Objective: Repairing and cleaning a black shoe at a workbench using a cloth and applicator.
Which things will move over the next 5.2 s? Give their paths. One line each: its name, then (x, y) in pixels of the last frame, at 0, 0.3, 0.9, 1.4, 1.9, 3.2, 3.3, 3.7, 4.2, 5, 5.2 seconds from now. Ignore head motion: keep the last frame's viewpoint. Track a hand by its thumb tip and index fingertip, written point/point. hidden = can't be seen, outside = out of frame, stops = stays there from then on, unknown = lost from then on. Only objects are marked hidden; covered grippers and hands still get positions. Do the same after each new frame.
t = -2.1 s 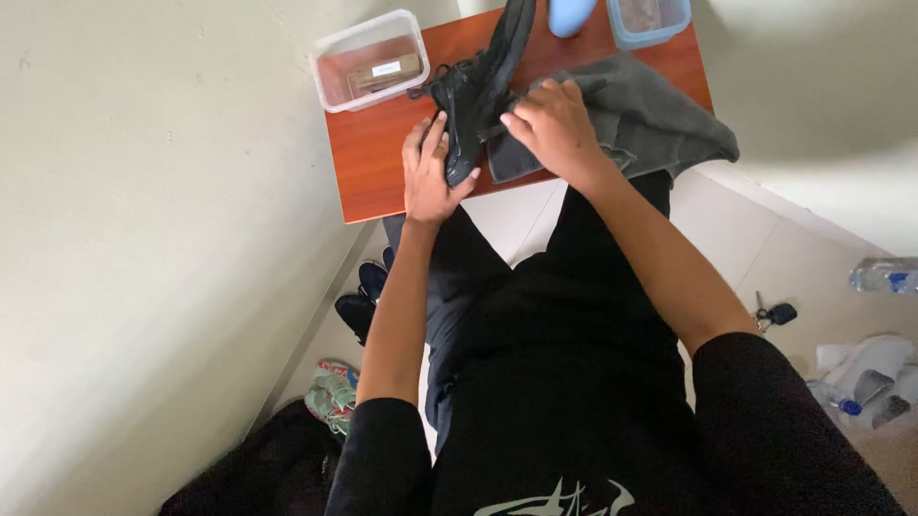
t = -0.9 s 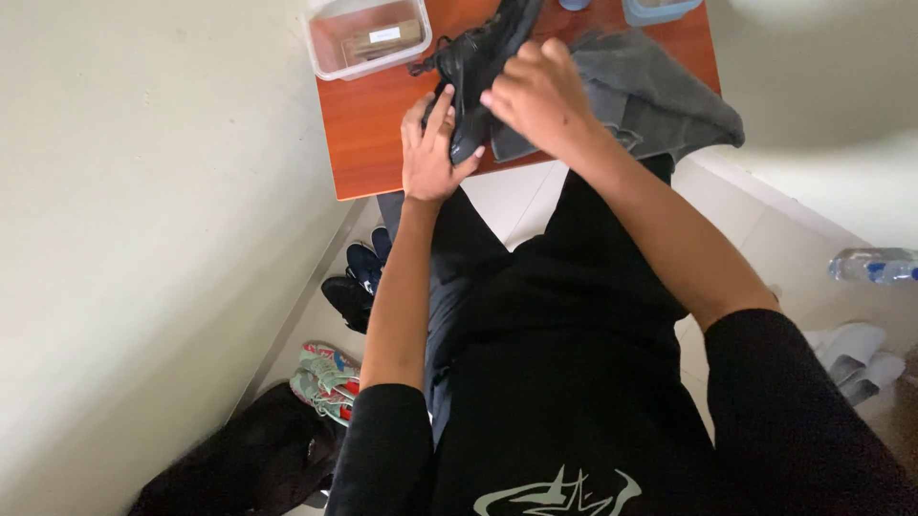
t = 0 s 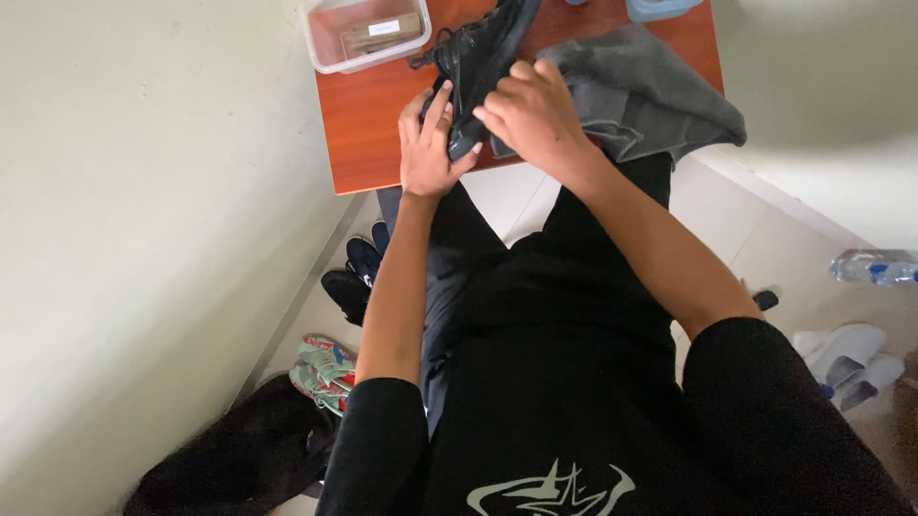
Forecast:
thin black applicator brush: hidden hidden (501, 106) (494, 98) (487, 90) (493, 110) (497, 96) (506, 83) (492, 88) hidden hidden
right hand: (476, 109)/(504, 115) (493, 96)/(520, 120) (510, 96)/(531, 128) (488, 99)/(515, 117) (493, 79)/(518, 96) (501, 101)/(534, 127) (506, 85)/(539, 117) (503, 69)/(534, 90) (493, 71)/(521, 84) (481, 76)/(514, 82) (465, 118)/(492, 109)

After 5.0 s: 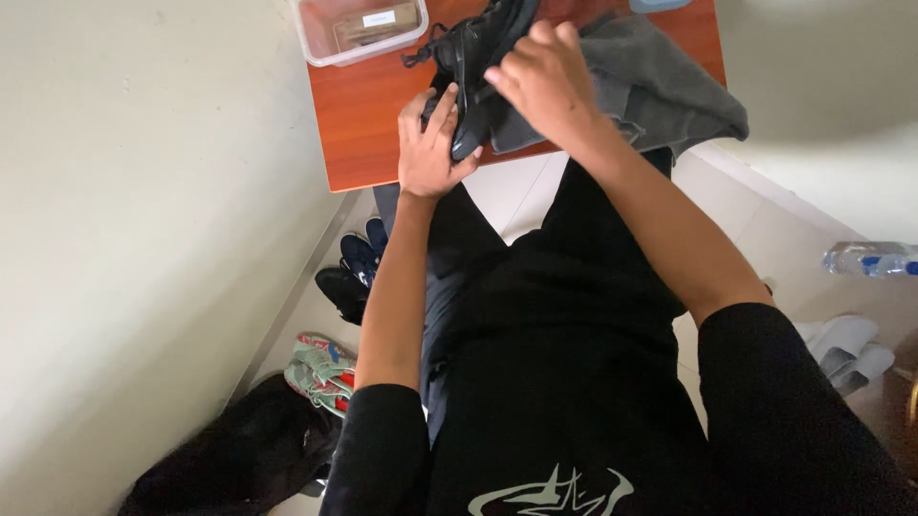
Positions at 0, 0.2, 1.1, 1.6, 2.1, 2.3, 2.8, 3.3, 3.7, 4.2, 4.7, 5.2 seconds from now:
thin black applicator brush: hidden hidden hidden hidden (513, 71) (512, 77) (507, 90) (503, 87) (500, 84) (496, 81) (483, 107) (496, 93)
left hand: (482, 148)/(458, 110) (481, 149)/(459, 105) (483, 152)/(461, 104) (480, 159)/(463, 113) (477, 159)/(465, 107) (468, 156)/(450, 98) stops
right hand: (484, 70)/(517, 76) (466, 113)/(494, 104) (469, 116)/(504, 117) (481, 113)/(518, 130) (523, 56)/(547, 92) (500, 81)/(522, 115) (517, 84)/(534, 113) (495, 111)/(520, 130) (503, 97)/(530, 120) (503, 72)/(527, 96) (491, 105)/(519, 123) (507, 87)/(522, 106)

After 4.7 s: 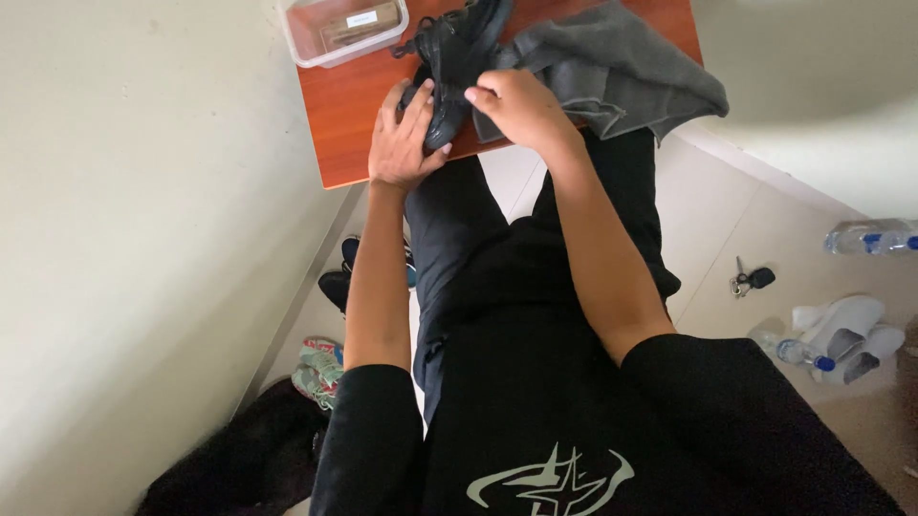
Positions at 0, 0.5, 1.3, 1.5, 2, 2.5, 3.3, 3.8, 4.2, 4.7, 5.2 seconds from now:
thin black applicator brush: (463, 93) (476, 80) (469, 95) (479, 72) (464, 97) (468, 100) (468, 100) (469, 91) (468, 89) (469, 86) (449, 94)
right hand: (471, 91)/(499, 107) (486, 74)/(503, 91) (474, 91)/(496, 105) (487, 68)/(505, 89) (469, 92)/(496, 110) (473, 98)/(500, 114) (475, 99)/(499, 114) (476, 84)/(500, 105) (478, 85)/(495, 105) (477, 79)/(497, 104) (457, 88)/(474, 103)

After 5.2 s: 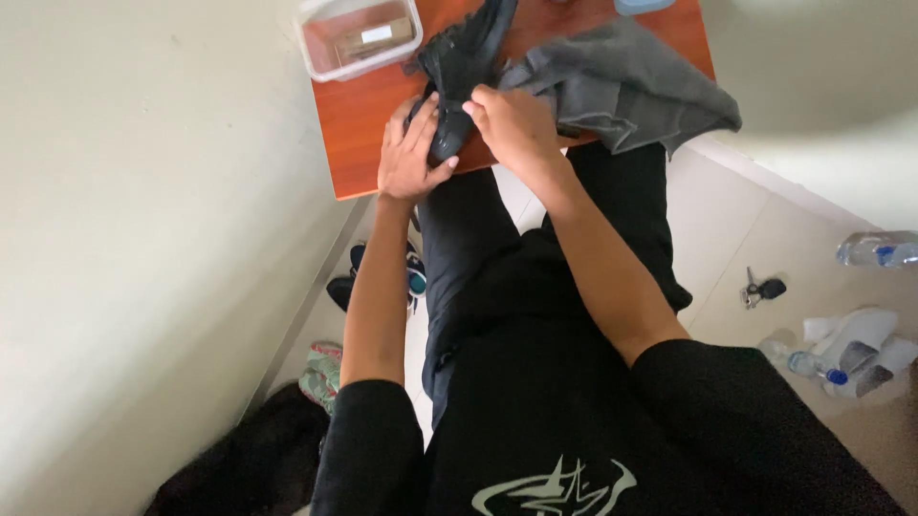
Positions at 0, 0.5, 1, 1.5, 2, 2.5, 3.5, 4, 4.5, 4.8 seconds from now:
black lace-up shoe: (465, 63) (466, 66) (467, 62) (470, 35) (481, 41) (487, 43) (481, 50) (481, 47) (478, 43) (481, 38)
left hand: (458, 158)/(440, 108) (466, 167)/(442, 105) (476, 139)/(449, 107) (477, 132)/(447, 86) (485, 135)/(453, 87) (483, 134)/(456, 88) (484, 137)/(449, 87) (485, 138)/(451, 87) (482, 145)/(452, 90) (481, 144)/(453, 87)
right hand: (470, 101)/(487, 116) (464, 128)/(487, 141) (475, 74)/(492, 76) (485, 68)/(504, 66) (466, 98)/(487, 98) (495, 93)/(515, 90) (487, 120)/(506, 121) (495, 112)/(514, 108) (489, 75)/(507, 73) (490, 72)/(508, 73)

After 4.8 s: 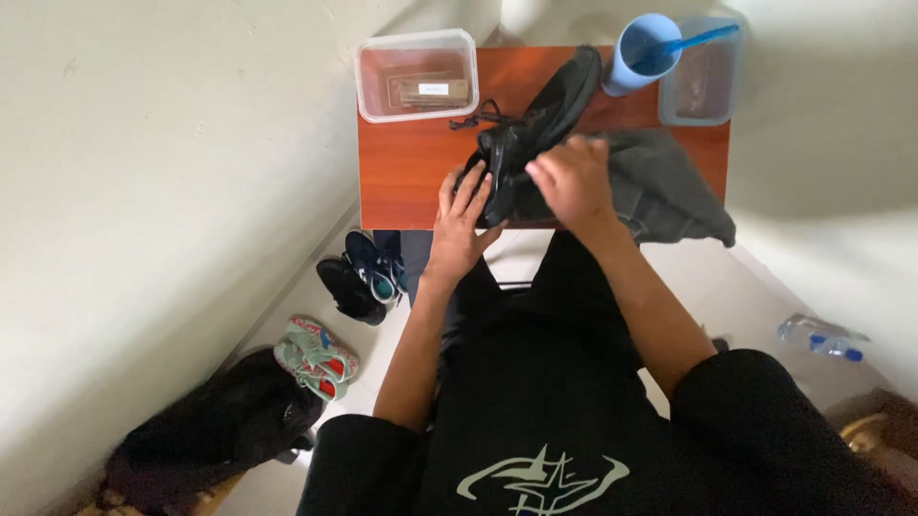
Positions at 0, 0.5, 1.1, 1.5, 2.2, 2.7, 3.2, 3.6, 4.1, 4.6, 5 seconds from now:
black lace-up shoe: (528, 135) (523, 134) (523, 130) (535, 137) (532, 136) (531, 137) (541, 139) (536, 137) (525, 132) (507, 132) (511, 132)
thin black applicator brush: hidden hidden (557, 156) (606, 159) (595, 159) (585, 171) hidden hidden hidden (526, 172) (526, 166)
left hand: (504, 224)/(492, 175) (501, 223)/(484, 173) (499, 220)/(484, 171) (503, 224)/(495, 177) (502, 222)/(493, 177) (507, 221)/(494, 178) (516, 223)/(502, 182) (512, 222)/(495, 178) (507, 219)/(487, 171) (498, 207)/(468, 166) (505, 212)/(477, 166)
right hand: (528, 168)/(544, 171) (524, 171)/(538, 176) (535, 172)/(550, 181) (533, 172)/(550, 181) (524, 170)/(541, 179) (513, 192)/(535, 200) (548, 177)/(561, 185) (541, 175)/(557, 182) (514, 200)/(530, 206) (524, 164)/(538, 170) (531, 155)/(549, 171)

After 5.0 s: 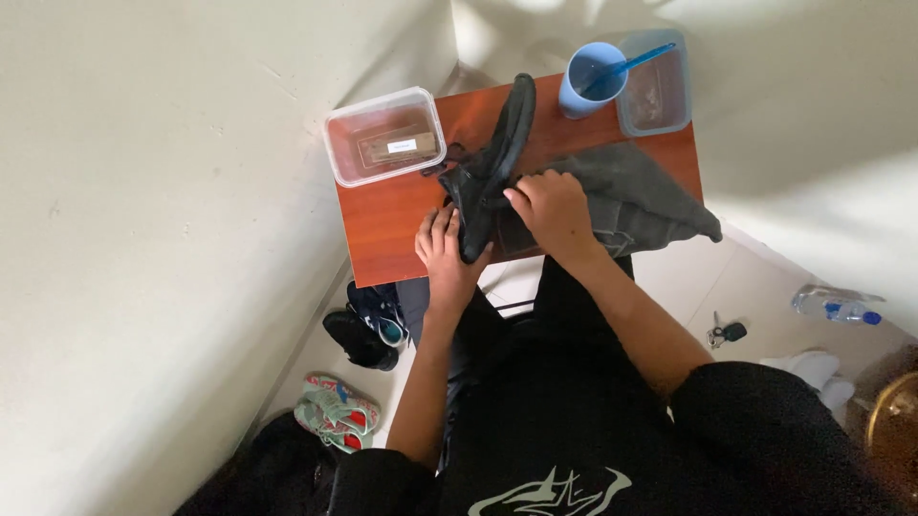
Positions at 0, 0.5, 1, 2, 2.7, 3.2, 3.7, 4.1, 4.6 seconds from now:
black lace-up shoe: (485, 171) (496, 172) (496, 170) (493, 167) (481, 168) (478, 170) (462, 177) (463, 181) (471, 176)
thin black applicator brush: (505, 201) hidden hidden hidden (493, 213) (495, 214) (466, 149) (410, 118) (400, 128)
left hand: (494, 245)/(458, 208) (493, 247)/(466, 210) (492, 250)/(468, 210) (494, 252)/(467, 212) (489, 249)/(457, 211) (487, 247)/(454, 211) (472, 246)/(438, 205) (471, 241)/(438, 201) (477, 243)/(446, 204)
right hand: (507, 191)/(527, 201) (508, 233)/(506, 234) (505, 227)/(523, 227) (501, 202)/(527, 201) (497, 208)/(526, 222) (498, 208)/(529, 225) (483, 161)/(469, 142) (436, 118)/(424, 117) (434, 125)/(435, 144)

